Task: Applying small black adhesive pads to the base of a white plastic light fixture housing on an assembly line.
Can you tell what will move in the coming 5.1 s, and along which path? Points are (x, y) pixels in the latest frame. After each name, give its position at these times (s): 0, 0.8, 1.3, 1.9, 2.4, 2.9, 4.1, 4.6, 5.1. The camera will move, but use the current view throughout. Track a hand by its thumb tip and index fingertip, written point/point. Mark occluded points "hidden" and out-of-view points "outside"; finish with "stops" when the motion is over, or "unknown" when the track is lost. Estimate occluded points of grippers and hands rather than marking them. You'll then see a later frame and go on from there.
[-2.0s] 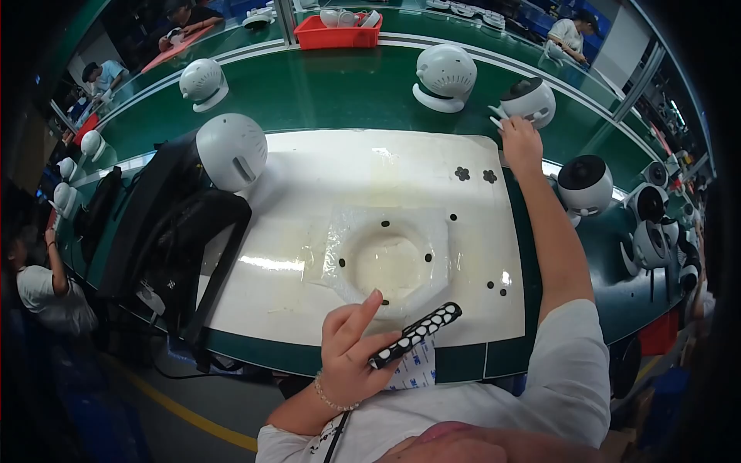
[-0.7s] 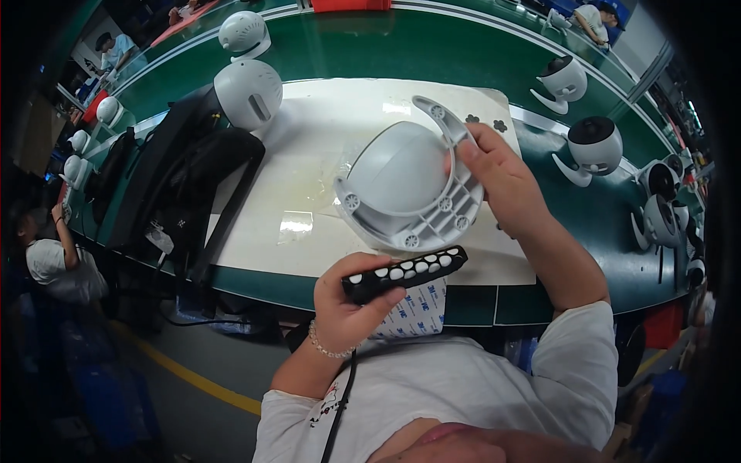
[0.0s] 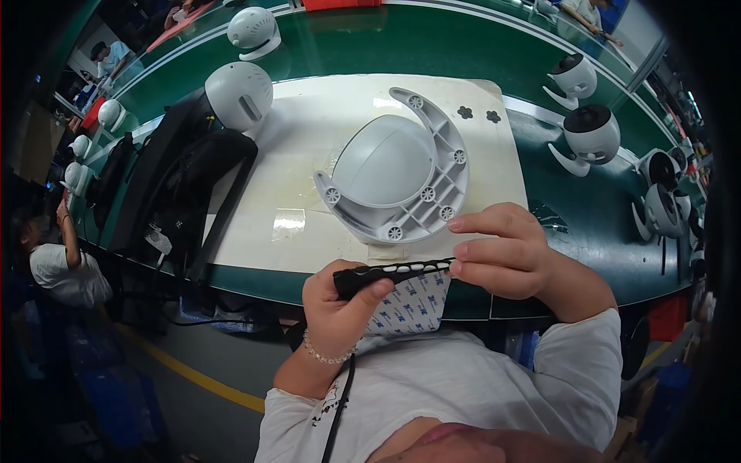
left hand: (388, 281)/(374, 279) (398, 288)/(380, 267) (400, 288)/(377, 286) (402, 286)/(380, 282) (400, 291)/(381, 276) (398, 275)/(386, 262) (392, 269)/(384, 260) (390, 267)/(379, 258) (389, 264)/(379, 256)
right hand: (462, 267)/(461, 261) (444, 286)/(458, 235) (451, 270)/(460, 258) (449, 278)/(491, 253) (458, 174)/(497, 103) (439, 115)/(439, 27) (446, 97)/(468, 30) (472, 163)/(480, 100) (480, 195)/(485, 160)

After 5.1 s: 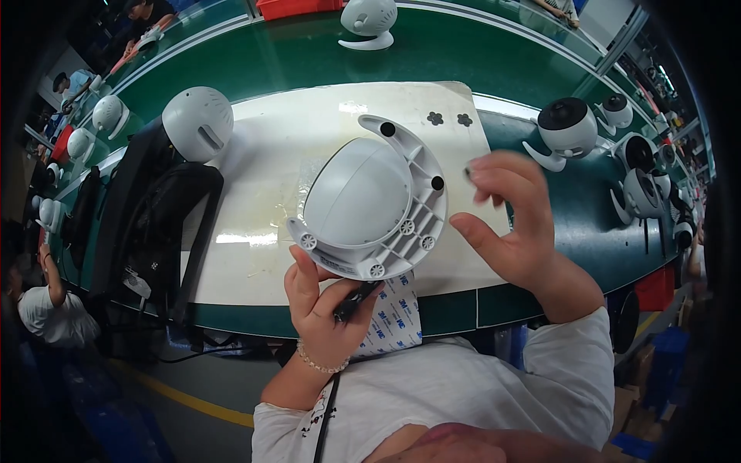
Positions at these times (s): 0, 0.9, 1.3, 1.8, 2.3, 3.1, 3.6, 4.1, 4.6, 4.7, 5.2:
white round housing with crescent base: (367, 199) (362, 199) (359, 204) (359, 204) (359, 204) (359, 204) (359, 204) (364, 205) (355, 208) (350, 211) (347, 209)
sheet of black adhesive pads: (380, 310) (381, 308) (382, 309) (378, 337) (379, 333) (386, 318) (387, 311) (401, 294) (394, 305) stops
left hand: (371, 288)/(360, 283) (372, 288)/(362, 284) (377, 300)/(364, 292) (374, 330)/(373, 316) (358, 329)/(374, 308) (363, 328)/(375, 308) (364, 323)/(367, 307) (379, 286)/(383, 274) (374, 278)/(376, 272) stops
right hand: (460, 217)/(465, 184) (421, 280)/(418, 219) (420, 277)/(417, 216) (402, 334)/(396, 330) (400, 337)/(374, 334) (406, 340)/(396, 339) (442, 294)/(463, 283) (444, 250)/(442, 224) (407, 270)/(399, 235) (404, 268)/(388, 232) (420, 285)/(391, 275)

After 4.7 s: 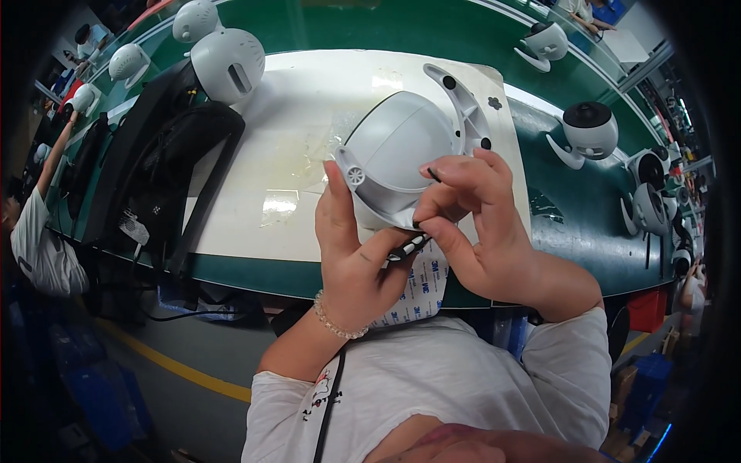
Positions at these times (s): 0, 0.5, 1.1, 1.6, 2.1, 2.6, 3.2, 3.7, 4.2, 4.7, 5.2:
white round housing with crescent base: (406, 147) (406, 141) (351, 132) (399, 139) (499, 12) (536, 30) stops
sheet of black adhesive pads: (417, 269) (416, 269) (412, 282) (417, 272) (411, 255) (396, 257) (397, 251) (344, 245) (331, 244) (377, 275) (394, 271)
white round housing with crescent base: (545, 44) (545, 44) (545, 44) (545, 44) (545, 44) (545, 44) (615, 83) outside outside (423, 111) (402, 154)
left hand: (397, 240)/(402, 233) (394, 237)/(400, 232) (402, 250)/(406, 230) (403, 249)/(412, 227) (383, 258)/(389, 240) (376, 252)/(361, 235) (383, 246)/(366, 234) (325, 248)/(312, 238) (321, 241)/(313, 214) (360, 281)/(356, 253) (380, 271)/(368, 250)
right hand: (437, 227)/(437, 178) (452, 247)/(433, 225) (395, 192)/(377, 172) (477, 105)/(454, 110) (458, 50)/(460, 47) (568, 93)/(573, 94) (562, 105)/(563, 105) (486, 90)/(484, 80) (324, 32)/(334, 23) (487, 69)/(466, 89) (445, 276)/(459, 235)

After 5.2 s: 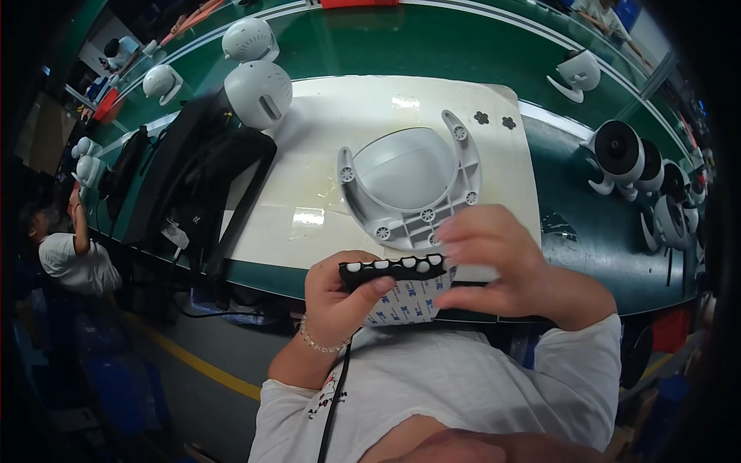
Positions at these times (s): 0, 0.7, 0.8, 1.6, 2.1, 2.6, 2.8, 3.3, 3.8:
sheet of black adhesive pads: (402, 281) (406, 277) (404, 281) (417, 282) (425, 282) (419, 283) stops
left hand: (390, 280)/(380, 262) (395, 284)/(382, 271) (398, 282)/(386, 271) (395, 292)/(399, 272) (393, 286)/(409, 263) (391, 280)/(408, 258) (393, 279)/(408, 258) (395, 272)/(403, 254) (394, 264)/(397, 250)
right hand: (444, 287)/(452, 250) (462, 282)/(465, 275) (450, 282)/(446, 272) (460, 275)/(462, 271) (487, 129)/(510, 54) (484, 130)/(496, 51) (481, 138)/(470, 78) (492, 190)/(507, 134) (496, 213)/(500, 186)

